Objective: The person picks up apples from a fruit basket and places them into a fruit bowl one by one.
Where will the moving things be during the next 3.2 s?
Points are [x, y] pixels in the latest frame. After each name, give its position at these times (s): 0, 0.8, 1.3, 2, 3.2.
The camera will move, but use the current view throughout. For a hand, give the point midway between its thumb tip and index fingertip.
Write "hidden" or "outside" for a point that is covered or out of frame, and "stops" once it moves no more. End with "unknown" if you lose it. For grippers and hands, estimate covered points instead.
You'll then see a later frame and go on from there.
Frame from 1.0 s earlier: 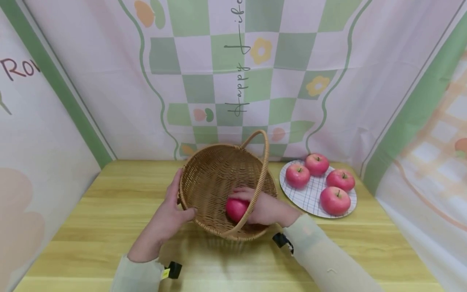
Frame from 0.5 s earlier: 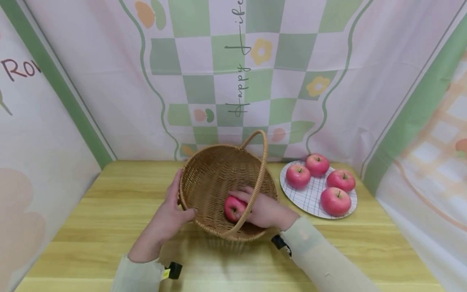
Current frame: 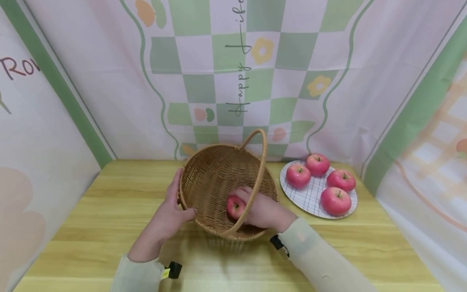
red apple: [236, 208] [256, 185] [303, 172] [304, 193] hidden
right hand: [243, 206] [265, 178] [316, 165] [314, 185] unknown

